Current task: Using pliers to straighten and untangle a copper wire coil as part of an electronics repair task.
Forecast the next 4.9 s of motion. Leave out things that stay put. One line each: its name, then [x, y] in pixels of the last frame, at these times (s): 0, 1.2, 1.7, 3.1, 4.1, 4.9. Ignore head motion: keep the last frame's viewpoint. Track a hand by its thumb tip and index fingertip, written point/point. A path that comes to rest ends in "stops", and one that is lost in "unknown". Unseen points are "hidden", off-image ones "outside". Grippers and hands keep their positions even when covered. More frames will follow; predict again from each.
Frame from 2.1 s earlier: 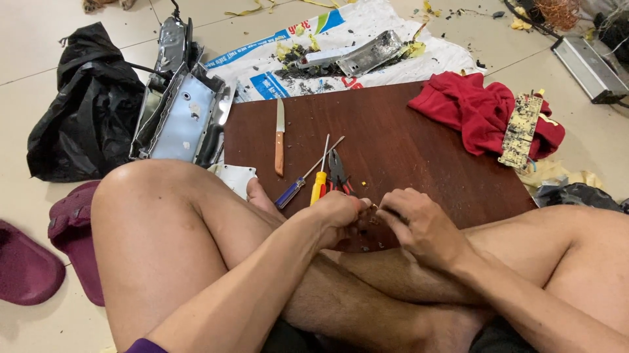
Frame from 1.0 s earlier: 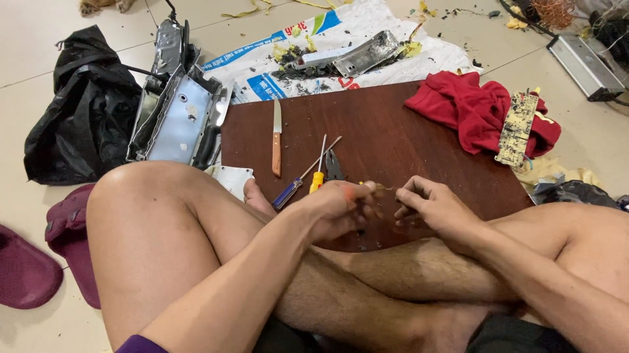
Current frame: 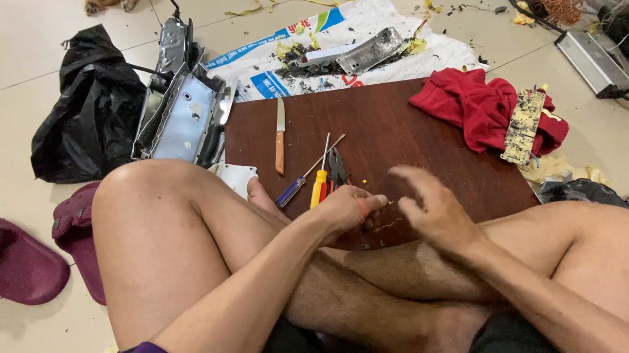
small black electronic component: hidden [396, 211] [396, 212] [410, 200] [403, 204] hidden
left hand: [385, 200]/[381, 212] [376, 210]/[376, 211] [379, 207]/[382, 214] [393, 206]/[390, 199] [377, 200]/[382, 203] [387, 204]/[386, 204]
right hand: [402, 195]/[390, 168] [385, 210]/[394, 219] [389, 212]/[397, 218] [400, 197]/[395, 197] [394, 200]/[398, 203] [394, 195]/[387, 200]

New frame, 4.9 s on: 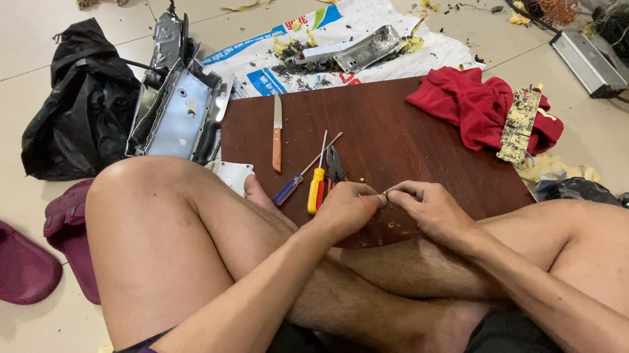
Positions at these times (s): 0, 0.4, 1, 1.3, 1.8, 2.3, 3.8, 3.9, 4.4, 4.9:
thin copper wire coil: [385, 197] [382, 204] [381, 205] [383, 199] [385, 198] [388, 201] [374, 206] [375, 206] [385, 196] [379, 201]
small black electronic component: hidden hidden hidden [407, 194] [410, 194] [409, 196] [393, 204] [394, 204] [402, 200] [395, 204]
left hand: [385, 201]/[384, 201] [379, 206]/[378, 203] [373, 196]/[366, 201] [377, 207]/[378, 213] [378, 194]/[382, 209] [382, 206]/[385, 200] [369, 200]/[365, 203] [369, 200]/[363, 202] [388, 206]/[384, 193] [373, 196]/[376, 199]
right hand: [392, 193]/[385, 197] [389, 203]/[383, 207] [387, 202]/[382, 208] [392, 190]/[390, 195] [395, 193]/[396, 193] [394, 194]/[395, 195] [380, 199]/[392, 209] [383, 200]/[391, 205] [392, 200]/[398, 200] [388, 204]/[390, 205]

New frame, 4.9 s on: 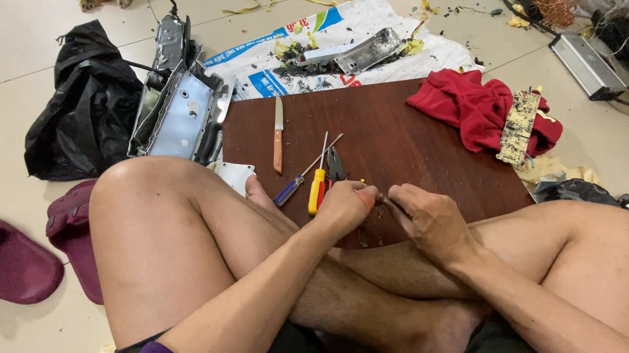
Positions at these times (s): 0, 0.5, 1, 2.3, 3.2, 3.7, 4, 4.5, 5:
thin copper wire coil: [379, 202] [377, 205] [376, 212] [410, 225] [401, 179] [402, 184] [397, 189] [390, 191] [394, 197]
small black electronic component: [395, 205] [401, 206] [397, 205] [570, 154] hidden hidden hidden hidden hidden
left hand: [374, 196]/[376, 200] [363, 199]/[371, 200] [360, 195]/[362, 192] [390, 235]/[385, 230] [386, 198]/[382, 202] [392, 197]/[387, 203] [391, 195]/[387, 202] [386, 201]/[384, 213] [392, 188]/[386, 188]
right hand: [389, 204]/[391, 206] [389, 202]/[398, 207] [382, 204]/[388, 201] [570, 155]/[573, 141] [433, 167]/[435, 165] [403, 196]/[399, 196] [404, 184]/[403, 187] [387, 209]/[387, 193] [393, 217]/[396, 211]

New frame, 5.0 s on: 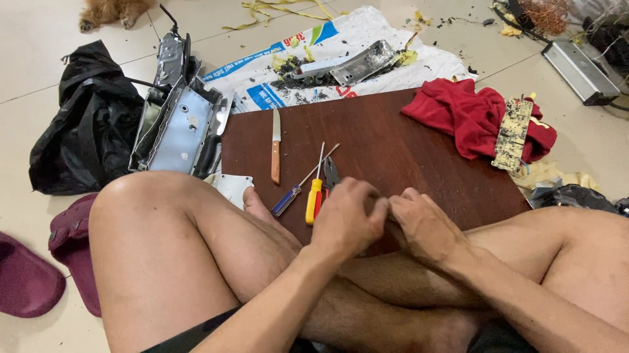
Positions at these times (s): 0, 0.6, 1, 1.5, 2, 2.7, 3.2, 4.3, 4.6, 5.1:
thin copper wire coil: [387, 206] [381, 216] [387, 213] [390, 218] [390, 221] [381, 208] [386, 215] [378, 214] [384, 214] [376, 209]
left hand: [384, 198]/[379, 197] [373, 214]/[375, 209] [380, 207]/[381, 211] [382, 224]/[383, 223] [381, 223]/[385, 210] [374, 197]/[380, 208] [382, 221]/[387, 229] [376, 203]/[374, 218] [371, 221]/[376, 229] [361, 195]/[363, 206]
right hand: [389, 225]/[391, 220] [382, 209]/[381, 207] [390, 198]/[387, 203] [392, 197]/[388, 200] [386, 206]/[386, 214] [386, 203]/[385, 207] [388, 200]/[388, 205] [386, 212]/[386, 218] [391, 200]/[387, 205] [388, 214]/[388, 223]

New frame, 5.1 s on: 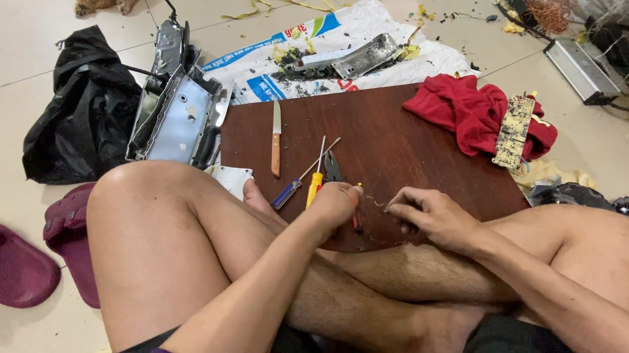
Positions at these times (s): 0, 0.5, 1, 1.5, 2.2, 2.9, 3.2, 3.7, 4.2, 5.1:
thin copper wire coil: [377, 204] [395, 203] [385, 207] [380, 210] [381, 204] [381, 204] [401, 211] [387, 209] [391, 213] [376, 222]
left hand: [363, 190]/[364, 201] [390, 207]/[388, 212] [382, 215]/[373, 206] [372, 203]/[375, 202] [354, 187]/[370, 195] [358, 202]/[358, 209] [396, 222]/[404, 236] [364, 221]/[362, 225] [387, 213]/[384, 198] [369, 212]/[365, 220]
right hand: [390, 209]/[389, 218] [408, 191]/[406, 197] [392, 203]/[394, 212] [387, 212]/[386, 221] [391, 206]/[390, 214] [394, 196]/[391, 205] [401, 189]/[396, 195] [402, 188]/[398, 197] [394, 197]/[394, 203] [382, 211]/[381, 208]

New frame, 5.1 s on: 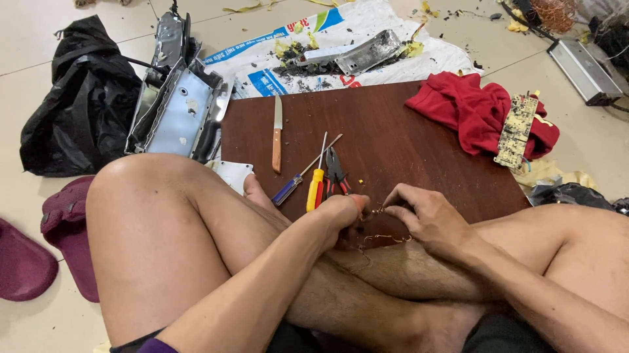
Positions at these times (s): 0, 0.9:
left hand: [371, 209]/[366, 217] [376, 202]/[381, 208]

